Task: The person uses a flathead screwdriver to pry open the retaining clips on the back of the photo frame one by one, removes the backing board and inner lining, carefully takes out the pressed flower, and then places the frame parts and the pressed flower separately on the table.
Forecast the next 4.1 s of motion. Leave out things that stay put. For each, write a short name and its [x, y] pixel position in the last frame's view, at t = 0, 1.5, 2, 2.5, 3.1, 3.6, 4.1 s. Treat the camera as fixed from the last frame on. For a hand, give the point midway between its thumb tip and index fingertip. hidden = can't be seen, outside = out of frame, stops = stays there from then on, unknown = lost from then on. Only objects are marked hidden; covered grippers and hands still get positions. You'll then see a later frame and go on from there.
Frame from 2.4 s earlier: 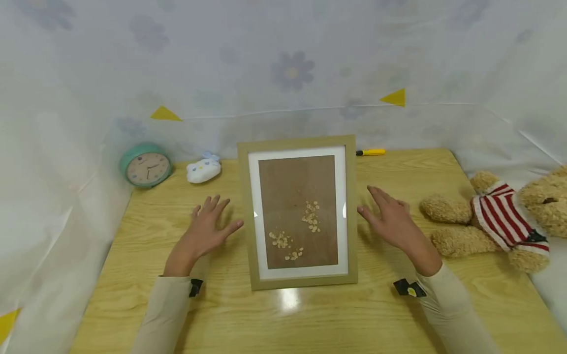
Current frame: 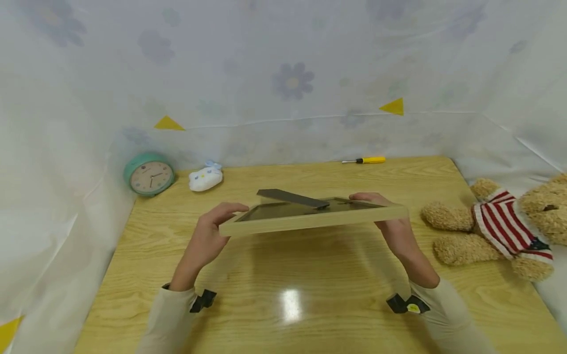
wooden photo frame: [310, 211] [300, 236] stops
left hand: [237, 221] [258, 225] [257, 226] [257, 227] [256, 236] [258, 244] [258, 244]
right hand: [365, 199] [342, 219] [341, 220] [340, 221] [361, 187] [378, 163] [371, 167]

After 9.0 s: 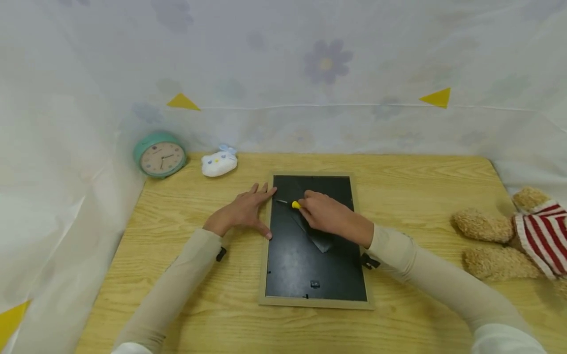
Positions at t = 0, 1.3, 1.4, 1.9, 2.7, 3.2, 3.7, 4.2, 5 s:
wooden photo frame: [314, 235] [314, 235] [314, 235] [314, 235] [314, 235] [314, 235] [314, 235] [322, 225] [326, 222]
yellow-handled flathead screwdriver: [293, 205] [282, 190] [279, 190] [271, 189] [285, 190] [294, 190] [314, 226] [321, 244] [311, 253]
right hand: [301, 211] [289, 190] [288, 190] [279, 189] [278, 192] [300, 196] [322, 232] [328, 247] [318, 255]

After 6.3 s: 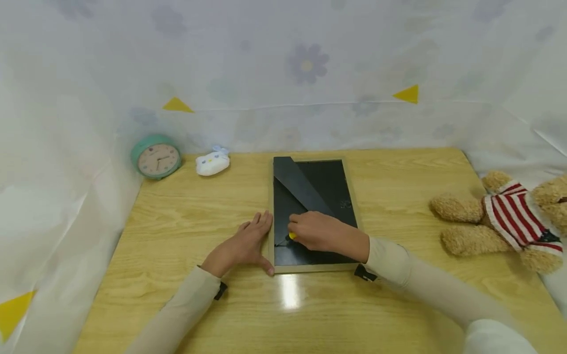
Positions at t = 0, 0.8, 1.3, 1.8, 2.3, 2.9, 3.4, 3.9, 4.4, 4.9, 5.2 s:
wooden photo frame: [314, 211] [314, 211] [314, 211] [314, 211] [314, 211] [314, 206] [317, 211] [325, 221] [332, 224] stops
yellow-handled flathead screwdriver: [291, 237] hidden hidden [285, 230] [315, 212] [333, 234] [322, 253] [311, 270] [309, 257] [309, 232] [306, 229]
left hand: [276, 242] [280, 242] [282, 241] [278, 247] [277, 246] [272, 236] [270, 237] [267, 229] [266, 218] [287, 247] [286, 244]
right hand: [297, 239] [276, 237] [270, 230] [289, 235] [321, 218] [338, 240] [328, 263] [317, 280] [314, 266] [314, 238] [311, 233]

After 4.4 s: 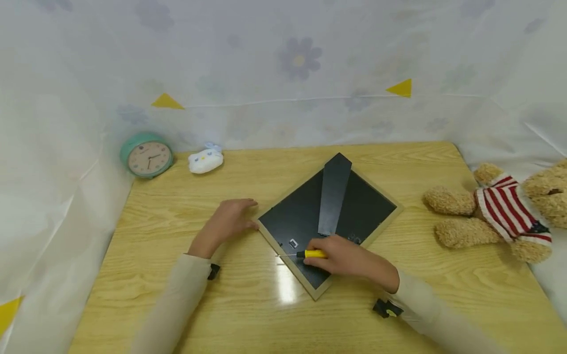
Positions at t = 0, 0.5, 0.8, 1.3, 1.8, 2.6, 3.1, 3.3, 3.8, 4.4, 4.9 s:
yellow-handled flathead screwdriver: [305, 254] [304, 229] [302, 226] [300, 221] [292, 219] [281, 224] hidden hidden hidden [304, 213] [315, 184]
left hand: [261, 216] [282, 245] [282, 241] [279, 234] [278, 232] [278, 231] [283, 230] [284, 231] [284, 231] [293, 262] [295, 266]
right hand: [310, 263] [310, 235] [307, 230] [304, 224] [299, 222] [287, 220] [274, 223] [267, 223] [266, 224] [308, 217] [316, 189]

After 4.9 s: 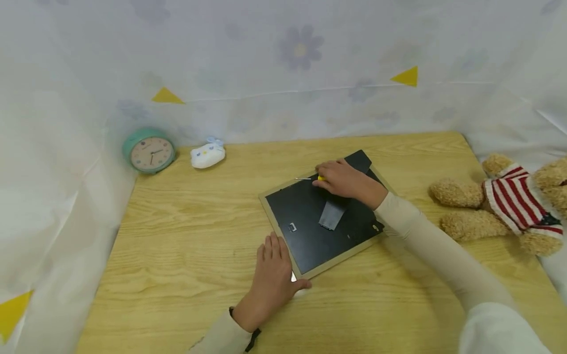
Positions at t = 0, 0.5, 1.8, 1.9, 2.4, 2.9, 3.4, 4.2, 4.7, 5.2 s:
wooden photo frame: [335, 211] [332, 208] [322, 219] [323, 220] [325, 222] [325, 221] [324, 218] [319, 218] stops
yellow-handled flathead screwdriver: [318, 178] [322, 172] [348, 188] [351, 191] [359, 199] [362, 201] [364, 208] [362, 217] [320, 212] [301, 208]
left hand: [299, 261] [290, 254] [255, 208] [254, 207] [261, 211] [290, 242] [282, 231] [275, 219] unknown
right hand: [319, 184] [325, 179] [351, 197] [354, 198] [361, 206] [364, 209] [367, 216] [365, 225] [324, 219] [307, 211]

